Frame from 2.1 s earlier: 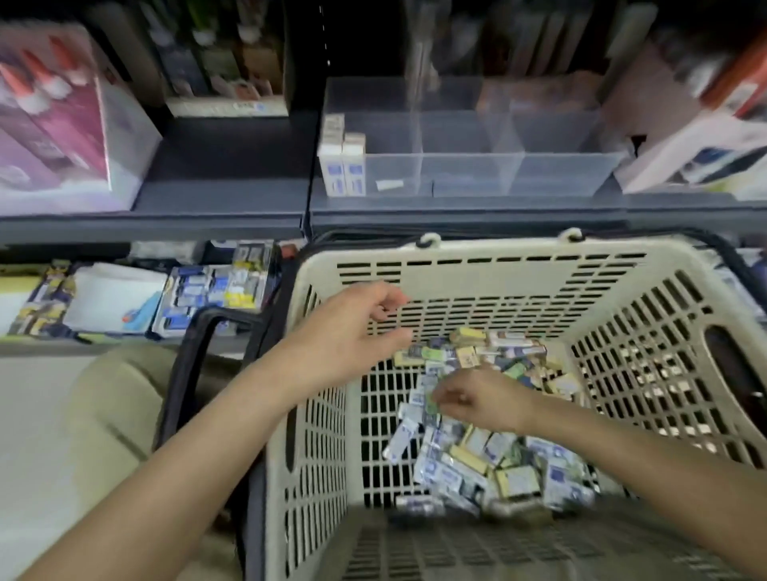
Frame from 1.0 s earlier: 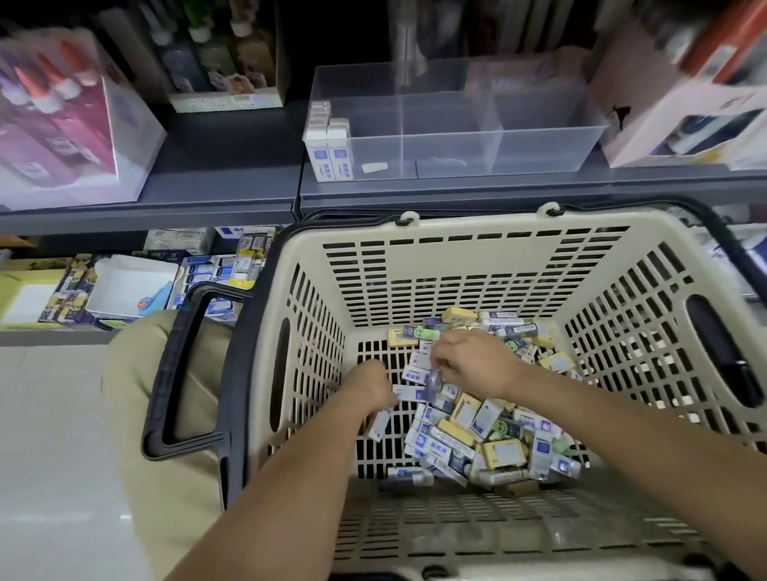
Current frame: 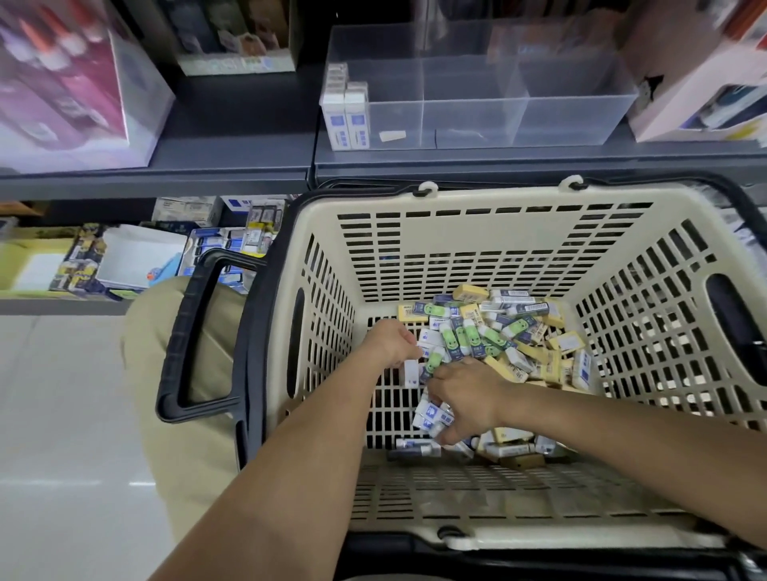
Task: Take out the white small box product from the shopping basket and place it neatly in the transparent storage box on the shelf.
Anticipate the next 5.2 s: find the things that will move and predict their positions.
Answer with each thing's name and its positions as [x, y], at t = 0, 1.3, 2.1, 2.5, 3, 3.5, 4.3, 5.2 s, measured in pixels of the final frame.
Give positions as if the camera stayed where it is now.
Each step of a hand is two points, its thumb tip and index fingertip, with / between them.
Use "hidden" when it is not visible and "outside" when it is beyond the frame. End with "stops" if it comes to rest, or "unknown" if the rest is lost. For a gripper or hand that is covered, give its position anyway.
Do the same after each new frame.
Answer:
small white eraser box with blue label: hidden hidden hidden hidden hidden [463, 283] [405, 262] [389, 76]
left hand: [421, 350]/[415, 343] [433, 325]/[430, 324] [409, 287]/[398, 293] [395, 281]/[389, 291] [396, 286]/[388, 291] [466, 247]/[474, 274] [432, 244]/[427, 221] [342, 124]/[325, 99]
right hand: [436, 439]/[437, 398] [451, 376]/[450, 367] [427, 388]/[404, 341] [415, 380]/[410, 343] [419, 341]/[422, 313] [423, 289]/[444, 262] [414, 274]/[420, 214] [409, 73]/[409, 61]

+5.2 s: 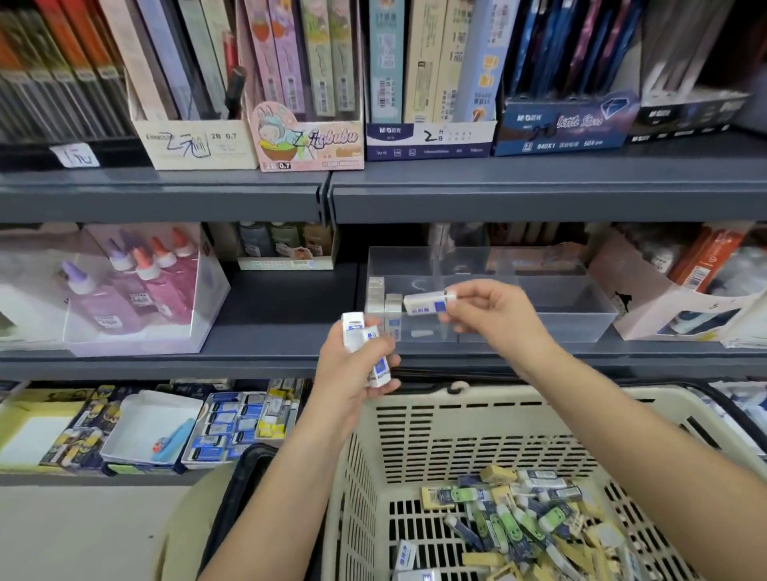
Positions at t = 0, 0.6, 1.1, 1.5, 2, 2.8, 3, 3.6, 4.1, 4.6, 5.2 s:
small white eraser box with blue label: [428, 302] [394, 297] stops
small white eraser box with blue label: hidden hidden [373, 318] [393, 331] [406, 324] [391, 287] stops
small white eraser box with blue label: hidden hidden hidden hidden hidden [377, 338] [385, 334] [393, 322] [417, 298] [397, 277] [391, 282]
left hand: [390, 338]/[378, 319] [384, 333]/[372, 314] [383, 320]/[386, 312] [398, 330]/[406, 314] [398, 338]/[391, 325] [372, 330]/[373, 320] [383, 326]/[384, 318] [383, 330]/[382, 322] [372, 322]/[369, 321] [379, 324]/[375, 318] [378, 324]/[374, 318]
right hand: [443, 300]/[444, 294] [396, 285]/[388, 289] [377, 338]/[389, 340] [393, 333]/[397, 336] [405, 298]/[406, 303] [403, 276]/[393, 276] [383, 282]/[388, 294] [397, 319]/[391, 303] [407, 299]/[406, 293] [400, 279]/[396, 266] [402, 283]/[394, 274]

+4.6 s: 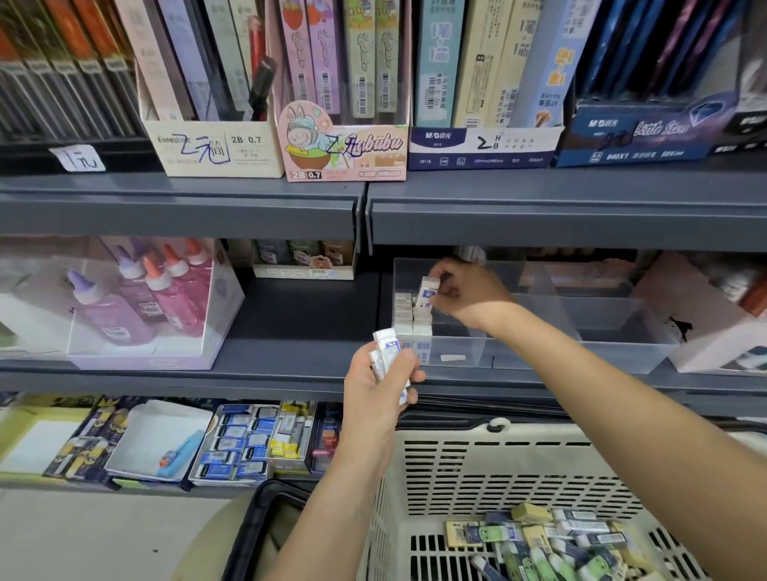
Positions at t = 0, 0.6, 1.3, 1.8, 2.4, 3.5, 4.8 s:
small white eraser box with blue label: [389, 353] [388, 353] [402, 356] [432, 349] [445, 331] hidden [438, 343]
small white eraser box with blue label: [378, 365] [377, 365] [389, 366] [401, 377] [385, 362] [428, 343] [440, 324]
left hand: [410, 351]/[404, 343] [409, 350]/[403, 342] [423, 353]/[416, 346] [422, 357]/[420, 350] [384, 347]/[387, 334] [435, 356]/[430, 338] [380, 438]/[387, 406]
right hand: [430, 297]/[426, 281] [432, 301]/[422, 290] [417, 317]/[410, 324] [434, 324]/[427, 331] [448, 318]/[445, 317] [438, 325]/[433, 326] [484, 492]/[468, 481]

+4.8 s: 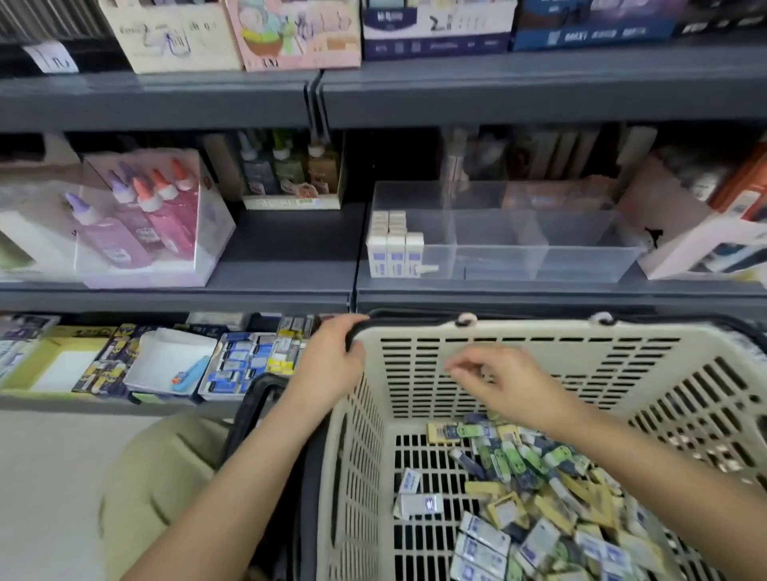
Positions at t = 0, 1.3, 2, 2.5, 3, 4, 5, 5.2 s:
small white eraser box with blue label: hidden [451, 444] [479, 420] [491, 438] [480, 426] [439, 450] [411, 443] [410, 440]
small white eraser box with blue label: hidden [437, 461] [449, 432] [447, 419] [445, 404] [425, 418] [392, 410] [389, 406]
left hand: [358, 339]/[367, 314] [428, 405]/[414, 440] [453, 430]/[462, 426] [454, 438]/[443, 419] [460, 399]/[466, 396] [447, 417]/[441, 420] [419, 409]/[416, 416] [414, 404]/[412, 411]
right hand: [450, 379]/[438, 373] [443, 467]/[436, 449] [482, 417]/[467, 398] [486, 418]/[478, 407] [478, 408]/[478, 401] outside/[442, 497] [442, 521]/[453, 473] [443, 507]/[452, 486]

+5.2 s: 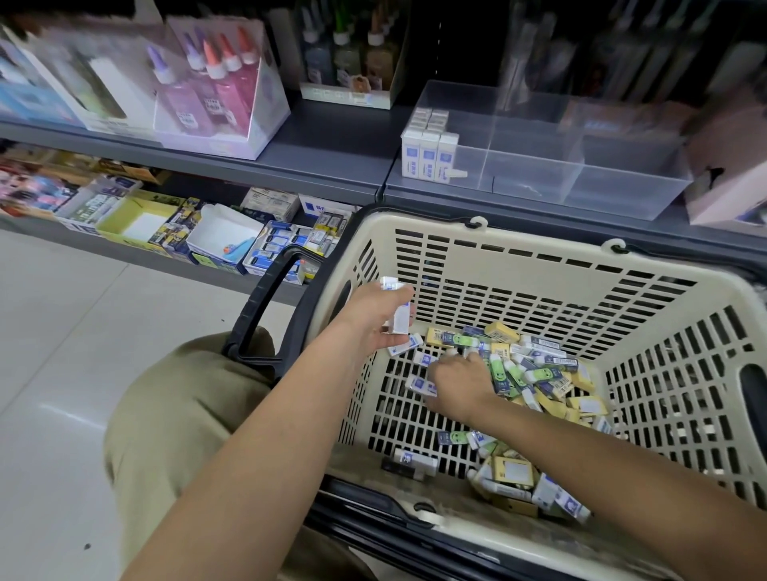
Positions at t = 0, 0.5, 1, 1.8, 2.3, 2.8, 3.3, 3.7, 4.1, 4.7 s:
small white eraser box with blue label: hidden hidden [420, 332] [465, 266] [469, 204] [470, 145] [471, 102] [452, 126] stops
small white eraser box with blue label: hidden hidden hidden hidden [434, 208] [420, 166] [420, 141] [418, 145] [423, 142] [468, 105]
small white eraser box with blue label: [401, 315] [396, 303] [393, 304] [436, 295] [419, 221] [408, 179] [408, 155] [407, 160] stops
small white eraser box with blue label: [389, 284] [378, 275] [377, 273] [422, 283] [394, 200] [384, 153] [381, 127] [381, 132] stops
left hand: [412, 287]/[409, 292] [402, 276]/[399, 282] [403, 274]/[398, 279] [453, 260]/[464, 271] [435, 195]/[427, 193] [421, 145]/[410, 144] [419, 130]/[406, 126] [418, 133]/[407, 132] [419, 128]/[417, 131] [418, 127]/[417, 134]
right hand: [423, 388]/[436, 376] [411, 337]/[421, 335] [420, 344]/[421, 339] [445, 285]/[449, 283] [460, 210]/[449, 199] [475, 145]/[472, 135] [488, 102]/[485, 90] [447, 125]/[451, 130] [451, 108]/[445, 114] [474, 92]/[476, 95]

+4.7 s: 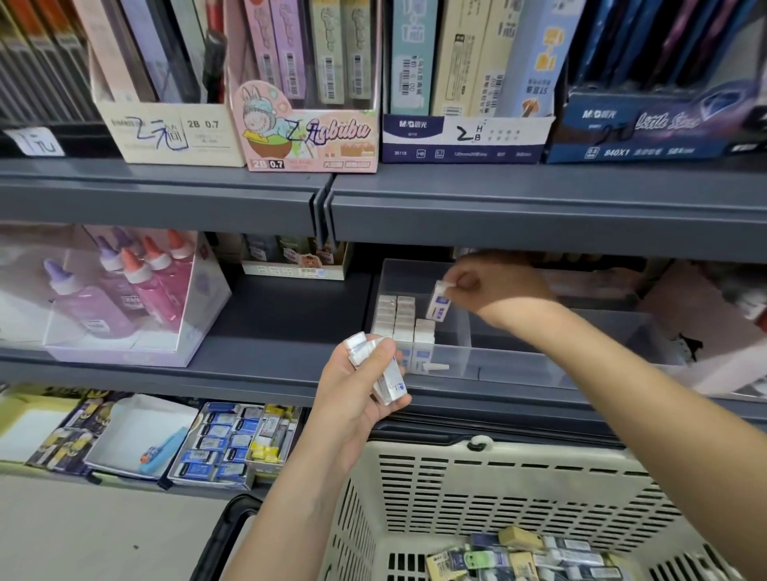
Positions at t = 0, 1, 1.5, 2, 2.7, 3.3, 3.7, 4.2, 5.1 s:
small white eraser box with blue label: [440, 301] [429, 312] [425, 317] stops
small white eraser box with blue label: [389, 377] [426, 367] [439, 288] [424, 310] stops
small white eraser box with blue label: [366, 357] [395, 362] [383, 375] [386, 375] [414, 373] [440, 283] [427, 296] [423, 302] [424, 304]
small white eraser box with blue label: [356, 346] [364, 346] [368, 345] [373, 348] [383, 358] [379, 366] [379, 365] [380, 363] [426, 337]
left hand: [395, 346]/[390, 341] [426, 367]/[419, 351] [377, 355]/[391, 347] [375, 348]/[400, 351] [415, 361]/[411, 356] [373, 346]/[401, 354] [372, 350]/[400, 352] [371, 354]/[390, 346] [387, 354]/[404, 341]
right hand: [442, 284]/[445, 288] [406, 329]/[424, 336] [450, 274]/[447, 277] [434, 298]/[419, 307] [412, 340]/[415, 340] [447, 272]/[446, 272] [429, 288]/[427, 286] [437, 293]/[422, 293] [443, 313]/[441, 308]

